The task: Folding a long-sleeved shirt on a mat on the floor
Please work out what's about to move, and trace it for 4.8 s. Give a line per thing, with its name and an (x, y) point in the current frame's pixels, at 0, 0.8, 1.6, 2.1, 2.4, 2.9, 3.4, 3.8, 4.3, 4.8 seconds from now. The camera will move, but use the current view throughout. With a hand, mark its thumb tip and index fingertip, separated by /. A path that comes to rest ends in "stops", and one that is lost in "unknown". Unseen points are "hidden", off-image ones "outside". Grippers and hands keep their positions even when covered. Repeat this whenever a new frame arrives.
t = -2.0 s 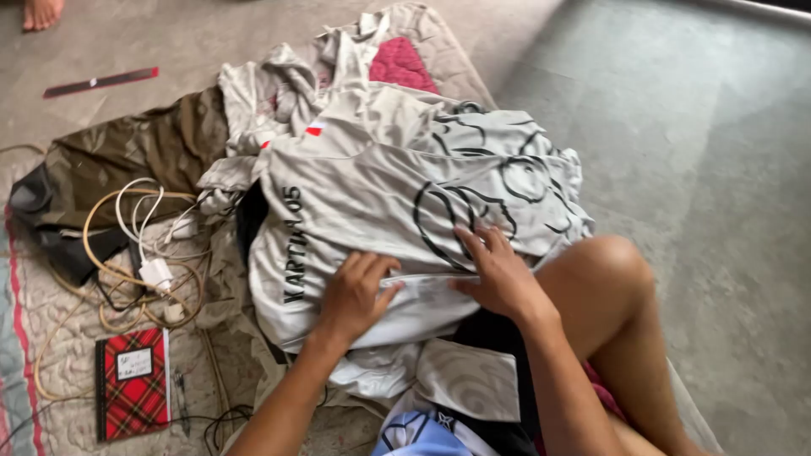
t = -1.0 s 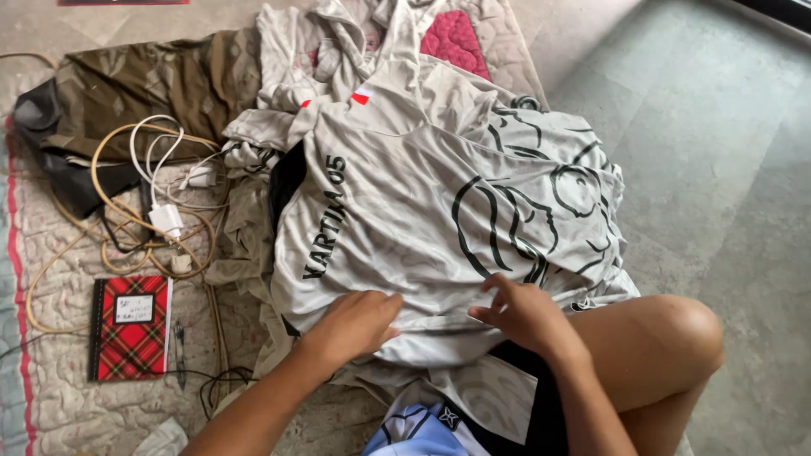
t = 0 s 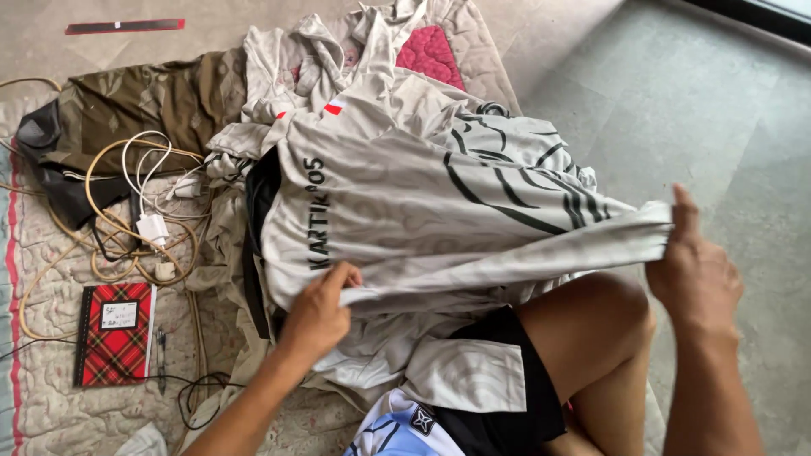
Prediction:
light grey long-sleeved shirt with black print: (424, 203) (674, 233) outside outside (792, 447) (759, 420) (744, 408) (767, 406) (765, 397) (765, 393)
left hand: (333, 303)/(356, 284) (539, 239)/(538, 235) (687, 395)/(699, 371) (671, 329)/(694, 306) (663, 309)/(679, 321) (722, 291)/(718, 273) (741, 272)/(719, 274) (763, 260)/(755, 258) (742, 257)/(762, 260) (700, 256)/(732, 252)
right hand: (665, 244)/(681, 187) outside outside outside outside outside outside outside outside outside

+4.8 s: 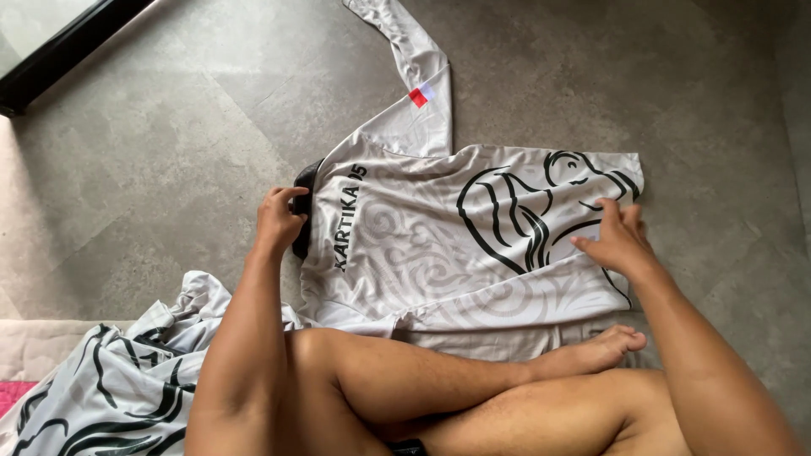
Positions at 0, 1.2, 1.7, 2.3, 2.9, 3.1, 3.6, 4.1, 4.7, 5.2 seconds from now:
light grey long-sleeved shirt with black print: (437, 225) (426, 197) (431, 195) (445, 187) (445, 199) (444, 202) (446, 203) (441, 213) (442, 205) (442, 200)
left hand: (302, 217)/(306, 189) (403, 209)/(386, 168) (401, 220)/(388, 159) (399, 233)/(379, 174) (394, 248)/(369, 200) (407, 272)/(387, 252) (400, 303)/(400, 290) (378, 331)/(362, 315) (335, 304)/(336, 280) (321, 265)/(320, 260)
right hand: (575, 240)/(598, 204) (584, 330)/(587, 323) (551, 261)/(569, 204) (569, 248)/(571, 192) (536, 310)/(536, 277) (521, 302)/(527, 272) (561, 286)/(558, 271) (598, 305)/(588, 302) (624, 296)/(618, 288) (630, 275)/(627, 262)

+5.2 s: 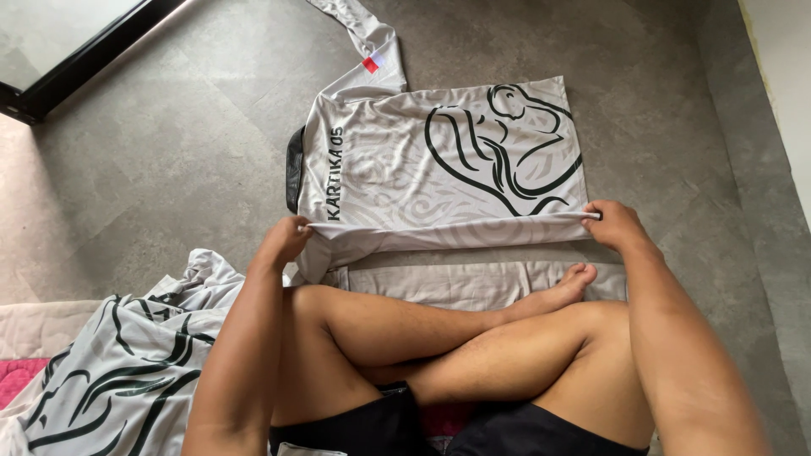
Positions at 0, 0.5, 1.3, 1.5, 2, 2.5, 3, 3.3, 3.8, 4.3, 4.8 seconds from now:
left hand: (314, 231)/(313, 229) (312, 212)/(283, 192) (335, 181)/(311, 166) (324, 213)/(294, 199) (315, 212)/(312, 210) (302, 176)/(286, 164) (308, 217)/(304, 223) (306, 207)/(297, 216) (301, 229)/(296, 228) (310, 224)/(304, 231) (305, 203)/(301, 204)
right hand: (585, 225)/(582, 215) (583, 218)/(574, 202) (572, 205)/(568, 199) (569, 209)/(567, 201) (574, 198)/(569, 192) (576, 182)/(573, 172) (579, 208)/(583, 194) (582, 207)/(585, 189) (587, 205)/(579, 200) (581, 207)/(572, 203) (583, 194)/(577, 187)

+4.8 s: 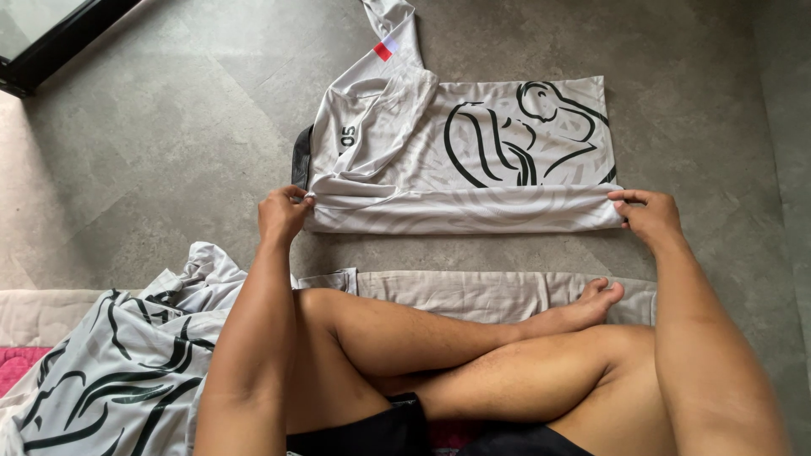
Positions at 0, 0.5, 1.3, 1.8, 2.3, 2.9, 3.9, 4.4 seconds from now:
left hand: (312, 200)/(308, 201) (316, 204)/(307, 210) (309, 229)/(302, 224) (309, 233)/(302, 225) (310, 230)/(300, 222) (301, 221)/(299, 217) (324, 202)/(321, 198) (323, 201)/(318, 193)
right hand: (616, 204)/(609, 196) (611, 203)/(605, 194) (607, 218)/(605, 208) (610, 224)/(606, 215) (610, 221)/(608, 212) (612, 214)/(612, 203) (608, 200)/(609, 190) (604, 204)/(602, 195)

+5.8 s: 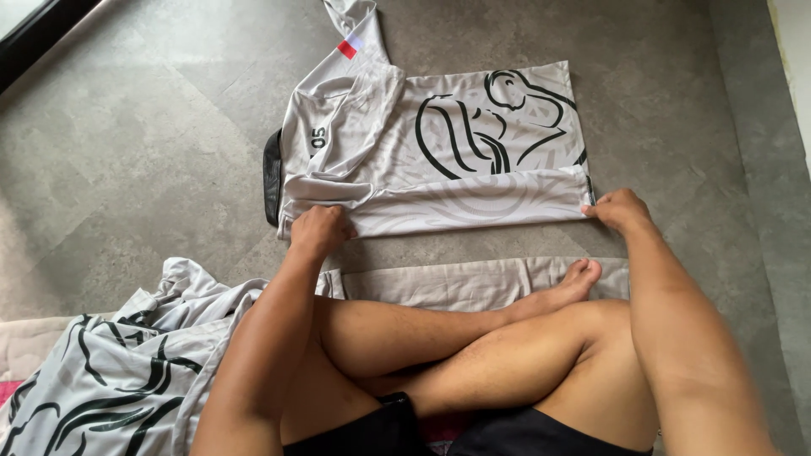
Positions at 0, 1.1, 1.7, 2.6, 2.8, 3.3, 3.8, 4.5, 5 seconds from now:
light grey long-sleeved shirt with black print: (412, 160) (412, 154) (413, 150) (413, 150) (415, 151) (408, 157) (399, 155) (388, 163) (396, 151)
left hand: (350, 232)/(339, 226) (356, 232)/(345, 219) (357, 229)/(346, 220) (358, 230)/(347, 219) (358, 231)/(347, 220) (319, 212)/(316, 209) (280, 240)/(273, 235) (275, 231)/(271, 229) (277, 230)/(271, 224)
right hand: (583, 211)/(594, 210) (537, 187)/(554, 161) (573, 168)/(578, 161) (538, 184)/(538, 184) (570, 174)/(567, 172) (520, 197)/(519, 199) (448, 217)/(450, 204) (290, 275)/(278, 246) (375, 243)/(369, 211)

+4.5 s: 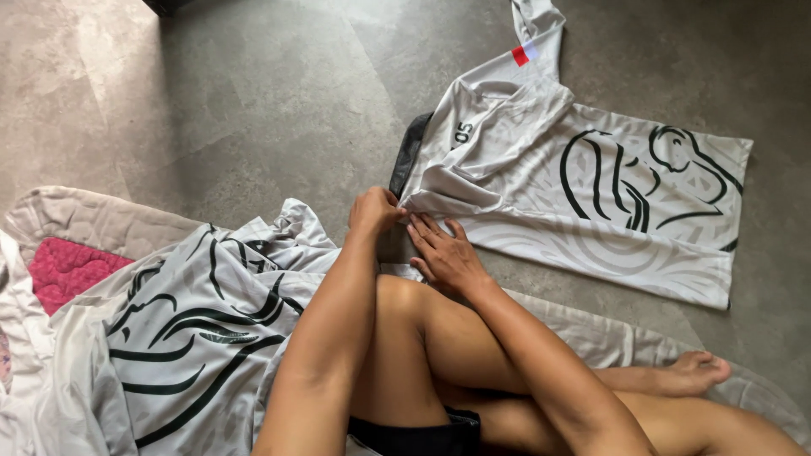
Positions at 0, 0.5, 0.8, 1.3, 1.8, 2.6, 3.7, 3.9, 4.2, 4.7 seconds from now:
light grey long-sleeved shirt with black print: (547, 187) (555, 177) (554, 184) (552, 184) (559, 186) (540, 180) (567, 186) (563, 185) (573, 186) (580, 192)
left hand: (404, 213)/(398, 209) (401, 211)/(396, 203) (400, 210)/(393, 202) (400, 212)/(392, 206) (457, 230)/(450, 229) (456, 216)/(453, 215) (471, 223)/(469, 220) (476, 223)/(477, 219) (485, 227)/(486, 217) (477, 236)/(467, 232)
right hand: (411, 261)/(408, 229) (503, 260)/(507, 227) (612, 264)/(625, 236) (662, 262)/(698, 247) (603, 231)/(642, 201) (540, 105)/(546, 110) (641, 300)/(659, 260) (641, 276)/(647, 266) (675, 261)/(668, 252) (623, 334)/(604, 323)

